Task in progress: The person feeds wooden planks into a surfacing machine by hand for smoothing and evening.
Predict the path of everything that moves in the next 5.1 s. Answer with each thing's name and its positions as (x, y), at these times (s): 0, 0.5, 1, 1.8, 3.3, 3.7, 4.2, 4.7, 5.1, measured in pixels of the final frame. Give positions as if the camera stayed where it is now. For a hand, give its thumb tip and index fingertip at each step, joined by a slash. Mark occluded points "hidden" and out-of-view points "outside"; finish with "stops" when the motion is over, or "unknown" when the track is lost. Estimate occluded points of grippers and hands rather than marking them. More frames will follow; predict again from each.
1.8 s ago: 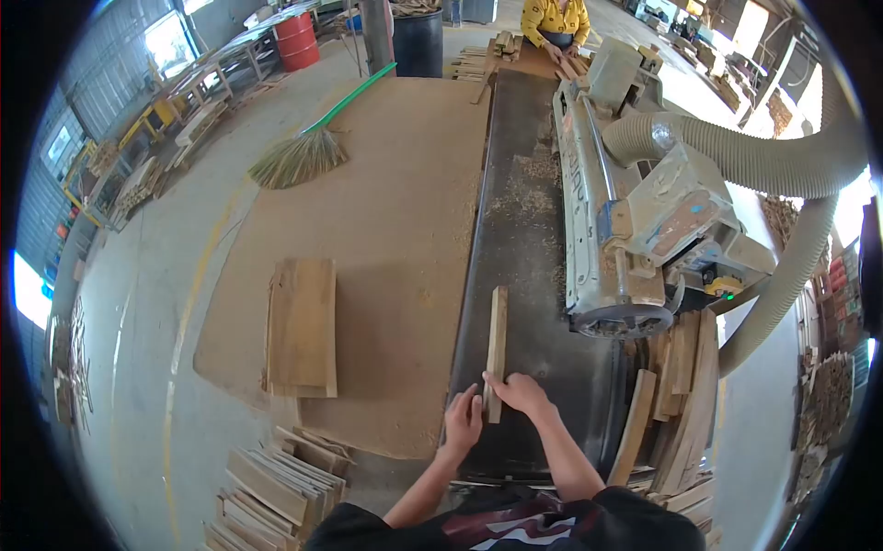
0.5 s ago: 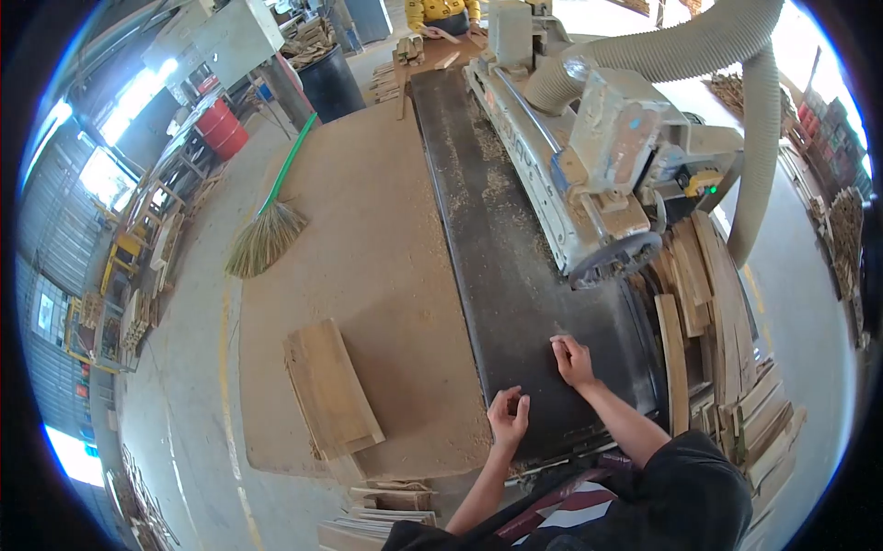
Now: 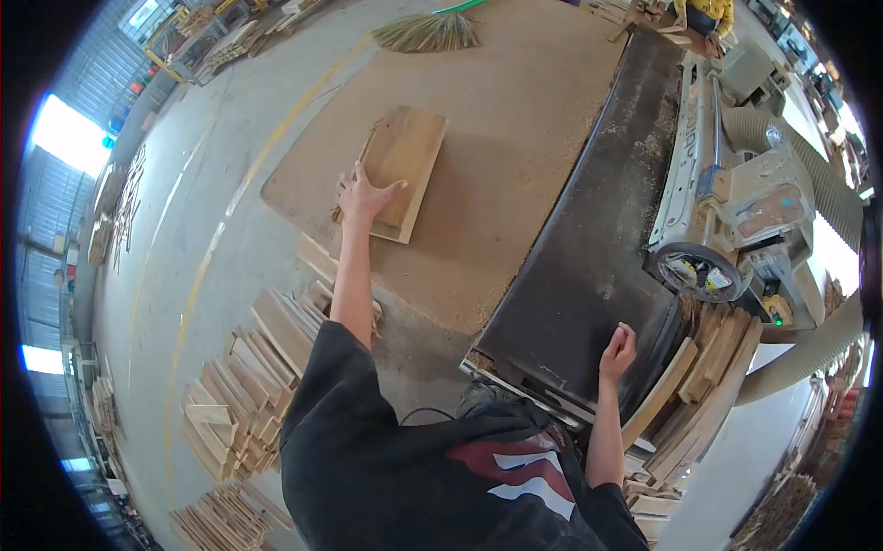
wide light-brown plank: (404, 172) (503, 225) (608, 339) (649, 310) hidden hidden hidden hidden hidden
wide plank with pale edge: hidden (395, 175) (395, 175) (395, 175) (408, 176) (442, 197) (521, 271) (576, 310) (622, 329)
left hand: (403, 187)/(356, 163) (513, 294)/(483, 244) (552, 394)/(582, 364) (620, 339)/(640, 285) (449, 230)/(385, 199) (462, 266)/(427, 216) (518, 356)/(504, 301) (529, 375)/(550, 322) (580, 384)/(604, 330)
right hand: (619, 327)/(620, 323) (624, 333)/(622, 331) (607, 397)/(607, 394) (647, 341)/(632, 349) (621, 338)/(622, 335) (632, 342)/(631, 341) (616, 344)/(618, 340) (575, 392)/(579, 393) (612, 396)/(585, 400)

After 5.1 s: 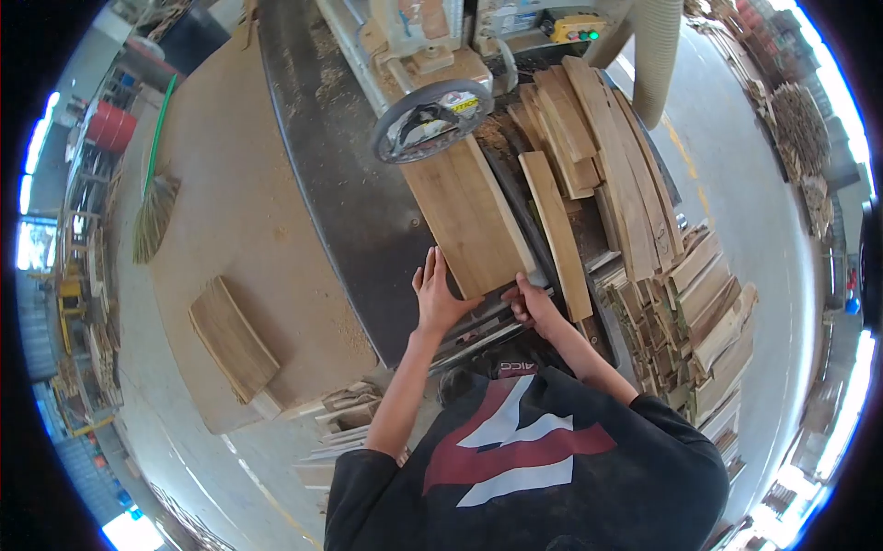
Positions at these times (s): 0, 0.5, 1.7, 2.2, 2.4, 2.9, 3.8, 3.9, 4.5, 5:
wide plank with pale edge: (466, 218) (460, 190) (456, 195) stops
left hand: (481, 301)/(441, 248) (471, 262)/(423, 211) (463, 270)/(424, 213) (458, 259)/(433, 224) (458, 258)/(442, 236) stops
right hand: (518, 275)/(504, 302) (505, 231)/(496, 252) stops

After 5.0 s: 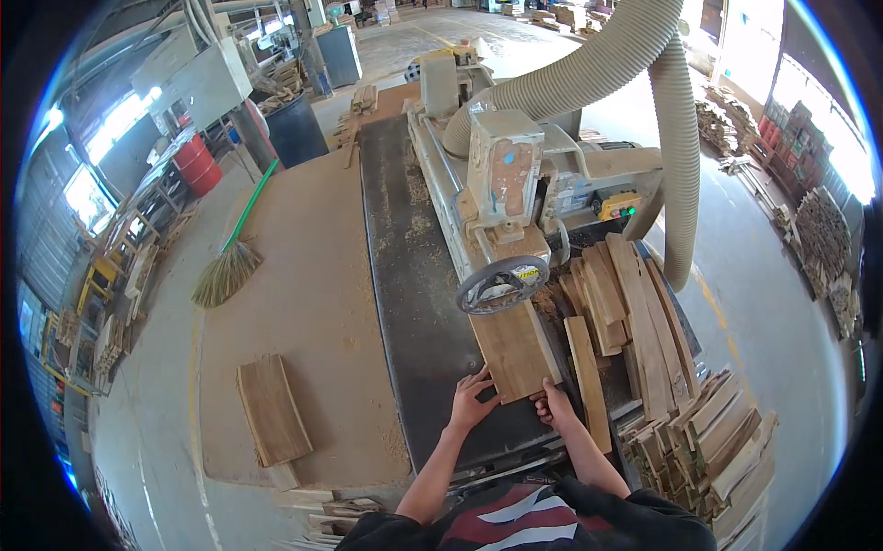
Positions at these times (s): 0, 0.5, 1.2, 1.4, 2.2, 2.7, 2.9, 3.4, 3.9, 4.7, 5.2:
wide plank with pale edge: (515, 349) (515, 349) (500, 356) (503, 352) (508, 352) (508, 347) (509, 350) (511, 350) (514, 345) (513, 346) (511, 329)
left hand: (503, 396)/(493, 381) (501, 393)/(492, 378) (508, 399)/(476, 365) (509, 398)/(478, 365) (511, 397)/(482, 366) (510, 395)/(482, 365) (511, 394)/(482, 366) (510, 394)/(481, 365) (502, 398)/(485, 367) (511, 400)/(490, 365) (503, 378)/(491, 363)
right hand: (546, 379)/(533, 399) (543, 381)/(532, 401) (422, 485)/(423, 487) (437, 469)/(436, 470) (432, 471)/(438, 466) (433, 476)/(434, 470) (427, 519)/(428, 522) (427, 503)/(430, 502) (412, 445)/(410, 459) (544, 375)/(537, 395) (534, 350)/(525, 369)

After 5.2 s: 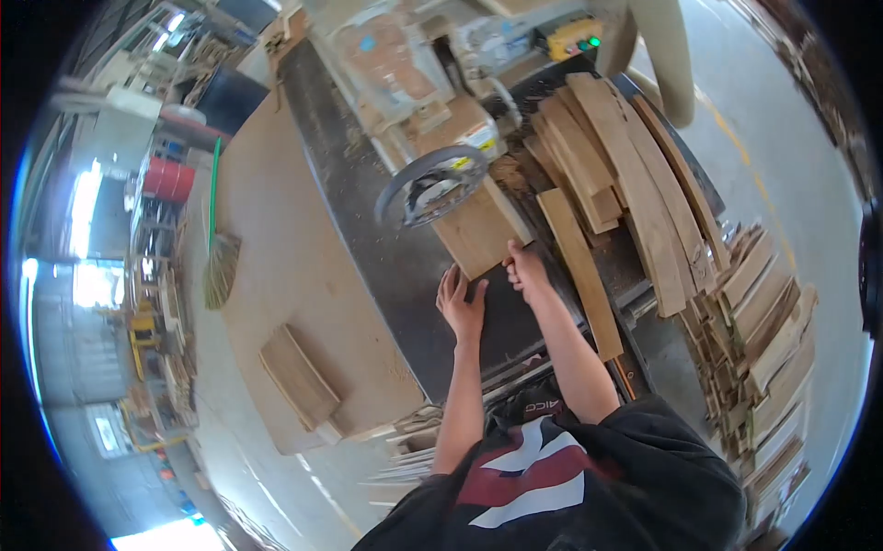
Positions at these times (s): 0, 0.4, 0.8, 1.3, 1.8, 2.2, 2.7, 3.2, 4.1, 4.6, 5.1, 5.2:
wide plank with pale edge: (476, 223) (477, 224) (464, 207) hidden hidden hidden hidden hidden hidden hidden hidden hidden
wide plank with bark edge: (299, 376) (299, 376) (299, 376) (299, 376) (306, 368) (345, 353) (337, 338) (332, 328) (486, 308) (504, 268) stops
left hand: (482, 283)/(464, 269) (470, 276)/(459, 267) (449, 242)/(442, 249) (370, 365)/(342, 355) (342, 378)/(304, 397) (393, 383)/(355, 384) (380, 361)/(365, 368) (373, 337)/(375, 340) (511, 390)/(508, 384) (494, 349)/(494, 340) (492, 350)/(491, 349) (493, 352)/(491, 349)
right hand: (511, 240)/(507, 264) (504, 232)/(497, 261) (475, 197)/(472, 224) (493, 270)/(492, 253) (499, 287)/(510, 280) (510, 286)/(513, 280) (511, 286)/(512, 283) (509, 286)/(511, 281) (507, 344)/(503, 336) (503, 315)/(505, 297) stops

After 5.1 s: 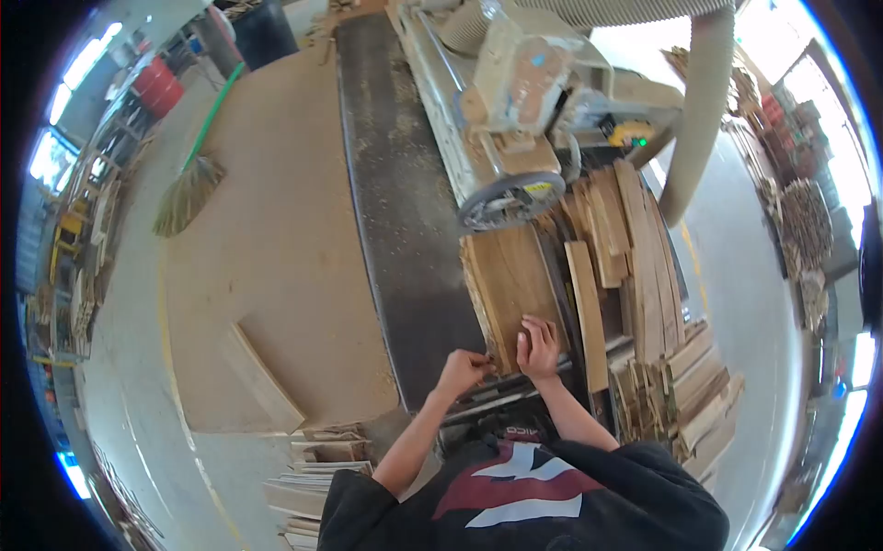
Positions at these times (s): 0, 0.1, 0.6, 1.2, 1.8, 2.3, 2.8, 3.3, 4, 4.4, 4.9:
wide plank with bark edge: (513, 296) (512, 298) (511, 303) (510, 297) (496, 236) (496, 234) (496, 234) (482, 223) hidden hidden hidden
narrow pale plank: (263, 376) (263, 376) (263, 376) (263, 376) (263, 376) (263, 376) (263, 376) (263, 376) (263, 377) (264, 368) (293, 347)
left hand: (492, 366)/(487, 365) (493, 368)/(487, 366) (500, 371)/(490, 358) (499, 374)/(494, 367) (479, 298)/(467, 297) (479, 294)/(467, 280) (484, 291)/(470, 271) (472, 254)/(460, 253) (297, 396)/(270, 401) (310, 397)/(284, 399) (344, 380)/(316, 380)
right hand: (522, 334)/(526, 323) (521, 333)/(525, 323) (524, 331)/(525, 327) (533, 338)/(521, 359) (524, 275)/(517, 292) (523, 267)/(514, 282) (523, 270)/(517, 283) (509, 226)/(502, 239) (521, 324)/(519, 315) (528, 318)/(529, 311) (528, 319)/(527, 314)

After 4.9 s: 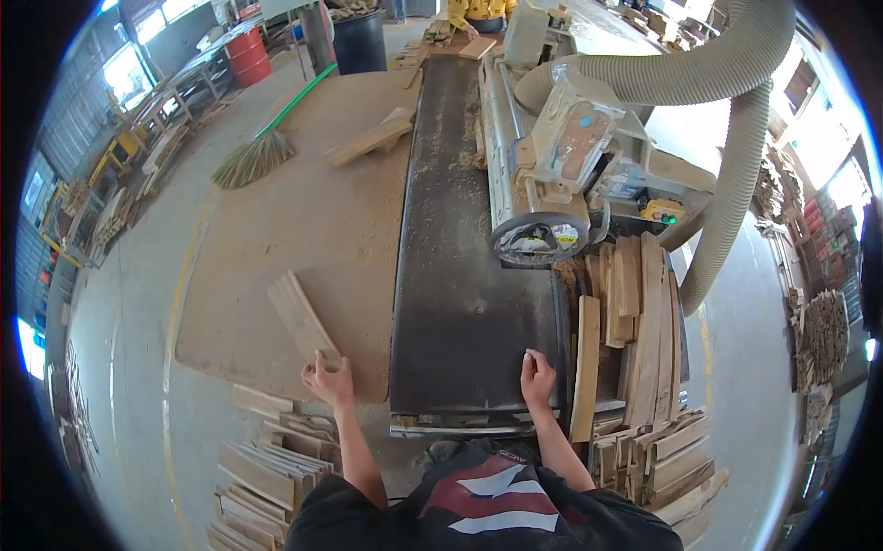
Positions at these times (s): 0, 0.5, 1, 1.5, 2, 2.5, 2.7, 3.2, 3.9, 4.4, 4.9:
narrow pale plank: (305, 322) (321, 316) (334, 349) stops
narrow tan plank: (368, 142) (368, 142) (332, 165) (386, 102) (412, 103) (409, 110) (404, 113) (401, 138) (394, 161) (397, 156) (392, 193)
medium brown plank: hidden (419, 118) (419, 118) (419, 118) (419, 118) (419, 118) (419, 118) (419, 118) (419, 118) (429, 161) (424, 171)
left hand: (343, 361)/(316, 353) (362, 309)/(343, 293) (344, 192)/(319, 183) (390, 130)/(372, 112) (400, 124)/(373, 119) (397, 137)/(367, 136) (398, 144)/(364, 148) (398, 181)/(359, 186) (389, 177)/(359, 173) (396, 157)/(368, 167) (394, 194)/(369, 203)

